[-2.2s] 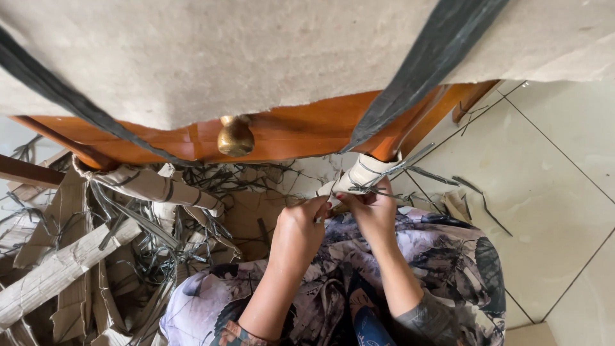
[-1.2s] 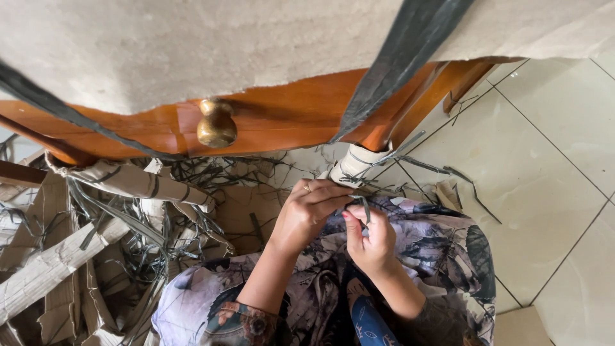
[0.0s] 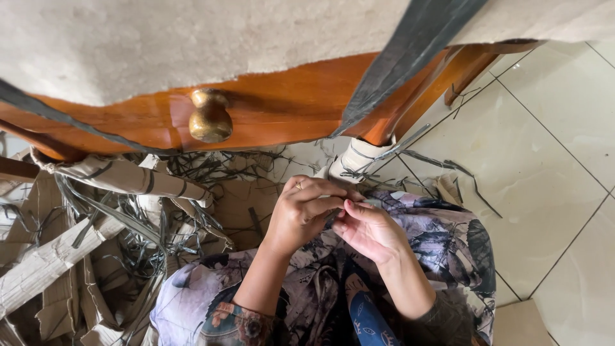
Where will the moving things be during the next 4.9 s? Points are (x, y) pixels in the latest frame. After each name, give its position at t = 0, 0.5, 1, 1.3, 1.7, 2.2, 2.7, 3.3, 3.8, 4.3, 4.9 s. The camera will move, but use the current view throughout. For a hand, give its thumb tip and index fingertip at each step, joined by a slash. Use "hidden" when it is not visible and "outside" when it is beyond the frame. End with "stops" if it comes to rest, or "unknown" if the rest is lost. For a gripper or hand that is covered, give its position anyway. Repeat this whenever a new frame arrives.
gray plastic raffia string: (344, 199) (342, 193) (342, 190) (354, 183) (354, 188) (353, 190) (347, 188) (353, 185) (352, 186) (346, 184) (333, 174)
left hand: (339, 200)/(345, 206) (332, 188)/(334, 192) (301, 172)/(309, 191) (334, 181)/(342, 191) (355, 183)/(352, 182) (354, 184)/(352, 185) (348, 188)/(349, 185) (345, 191)/(345, 180) (349, 190)/(346, 185) (343, 196)/(345, 193) (285, 182)/(285, 174)
right hand: (343, 200)/(349, 204) (355, 195)/(347, 205) (374, 164)/(365, 164) (373, 182)/(371, 189) (358, 201)/(359, 199) (359, 192)/(357, 189) (348, 183)/(354, 181) (351, 183)/(351, 181) (351, 190)/(350, 184) (347, 186)/(349, 185) (337, 204)/(335, 200)

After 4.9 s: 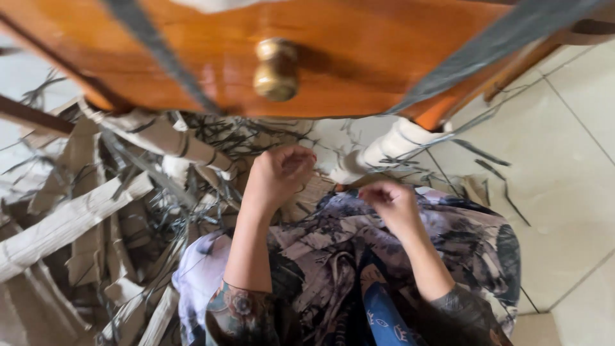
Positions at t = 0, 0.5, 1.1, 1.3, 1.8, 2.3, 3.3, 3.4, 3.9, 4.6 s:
gray plastic raffia string: hidden (336, 193) (339, 200) (343, 203) (336, 195) (376, 185) (348, 145) (342, 144) (347, 154) (351, 172)
left hand: (314, 164)/(313, 156) (288, 190)/(293, 178) (293, 190)/(298, 180) (293, 192)/(301, 184) (341, 193)/(334, 198) (354, 178)/(344, 169) (349, 154)/(353, 149) (347, 153)/(343, 144) (346, 154)/(346, 155) (348, 179)/(343, 179)
right hand: (361, 193)/(359, 189) (316, 218)/(314, 219) (338, 214)/(339, 215) (337, 214)/(337, 211) (336, 217)/(333, 209) (416, 193)/(420, 192) (362, 176)/(363, 183) (362, 172)/(363, 183) (361, 168)/(358, 168) (364, 172)/(368, 176)

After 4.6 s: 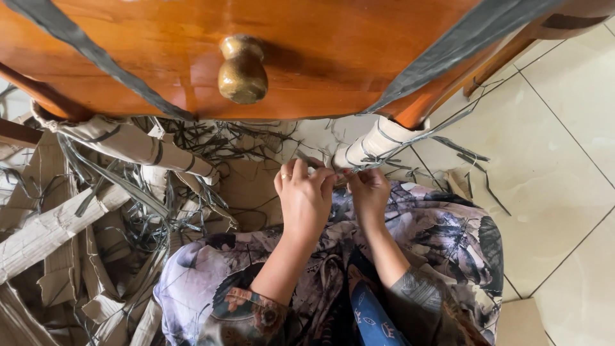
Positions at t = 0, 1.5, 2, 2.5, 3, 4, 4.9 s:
gray plastic raffia string: (334, 170) (356, 174) (360, 187) (368, 182) (357, 183) (325, 188) (334, 175)
left hand: (332, 178)/(327, 177) (338, 175)/(352, 175) (346, 174)/(353, 176) (350, 176)/(354, 178) (348, 177)/(353, 177) (340, 183)/(338, 180) (309, 159)/(311, 162)
right hand: (348, 170)/(352, 174) (355, 179)/(357, 174) (371, 195)/(367, 200) (352, 202)/(347, 204) (357, 184)/(357, 178) (350, 173)/(354, 182) (366, 190)/(358, 199)

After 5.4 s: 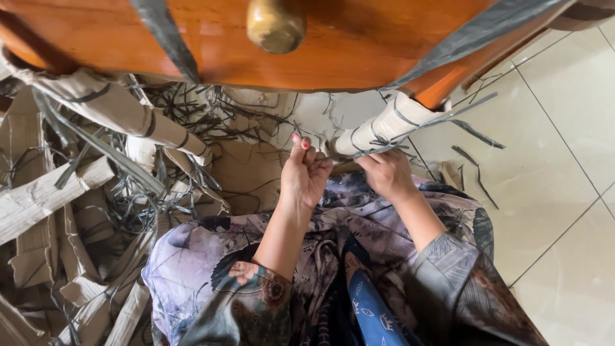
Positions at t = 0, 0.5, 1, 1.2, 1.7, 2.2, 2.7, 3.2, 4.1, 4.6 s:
gray plastic raffia string: (332, 156) (355, 161) (348, 173) (345, 175) (340, 175) (344, 169) (342, 166) (342, 162) (342, 158) (346, 158)
left hand: (293, 135)/(305, 147) (346, 155)/(344, 156) (348, 165)/(343, 156) (340, 164)/(337, 159) (345, 164)/(347, 160) (345, 165)/(343, 157) (338, 165)/(340, 158) (341, 167)/(341, 161) (320, 151)/(325, 152) (278, 180)/(275, 174)
right hand: (363, 156)/(355, 161) (368, 169)/(366, 162) (350, 194)/(349, 200) (343, 196)/(343, 203) (334, 196)/(331, 201) (353, 165)/(352, 162) (344, 161)/(344, 159) (337, 174)/(340, 166) (366, 168)/(357, 181) (339, 194)/(337, 189)

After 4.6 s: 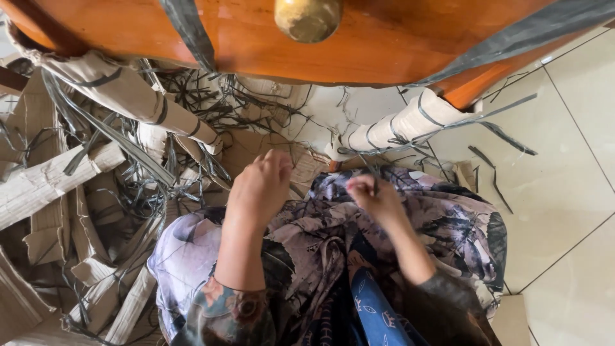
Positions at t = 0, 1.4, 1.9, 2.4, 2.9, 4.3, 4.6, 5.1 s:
gray plastic raffia string: hidden (341, 205) (362, 162) (331, 141) (321, 153) (342, 167) stops
left hand: (288, 173)/(286, 167) (311, 181)/(317, 194) (346, 167)/(338, 140) (337, 146)/(329, 133) (341, 151)/(339, 146) (341, 166)/(346, 164) (333, 154)/(334, 155) (329, 158)/(335, 154)
right hand: (350, 190)/(347, 185) (362, 217)/(361, 219) (387, 165)/(388, 168) (364, 144)/(364, 136) (367, 159)/(369, 160) (348, 170)/(342, 170) (352, 172)/(343, 173) (344, 171)/(346, 170)

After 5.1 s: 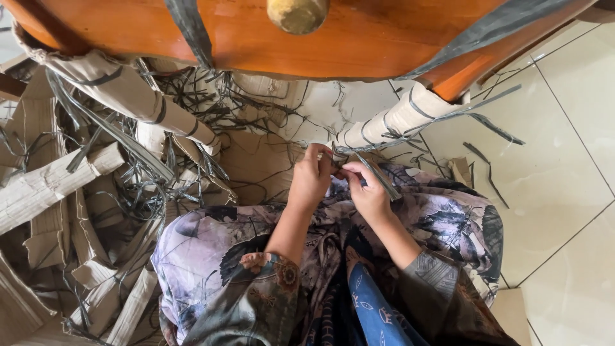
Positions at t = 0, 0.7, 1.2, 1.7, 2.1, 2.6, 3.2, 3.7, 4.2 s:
gray plastic raffia string: (336, 163) (333, 161) (333, 163) (329, 159) (330, 157) (351, 165) (344, 167) stops
left hand: (324, 157)/(330, 153) (316, 146)/(313, 138) (328, 163)/(337, 169) (295, 147)/(299, 153) (316, 156)/(315, 163) (342, 159)/(345, 161) (349, 161)/(345, 156) (347, 162)/(344, 155) (337, 164)/(339, 155)
right hand: (339, 169)/(340, 168) (339, 180)/(335, 177) (335, 181)/(330, 178) (361, 159)/(364, 162) (368, 152)/(367, 151) (358, 173)/(356, 167) (338, 181)/(340, 177) (349, 165)/(346, 165) (342, 160)/(344, 157)

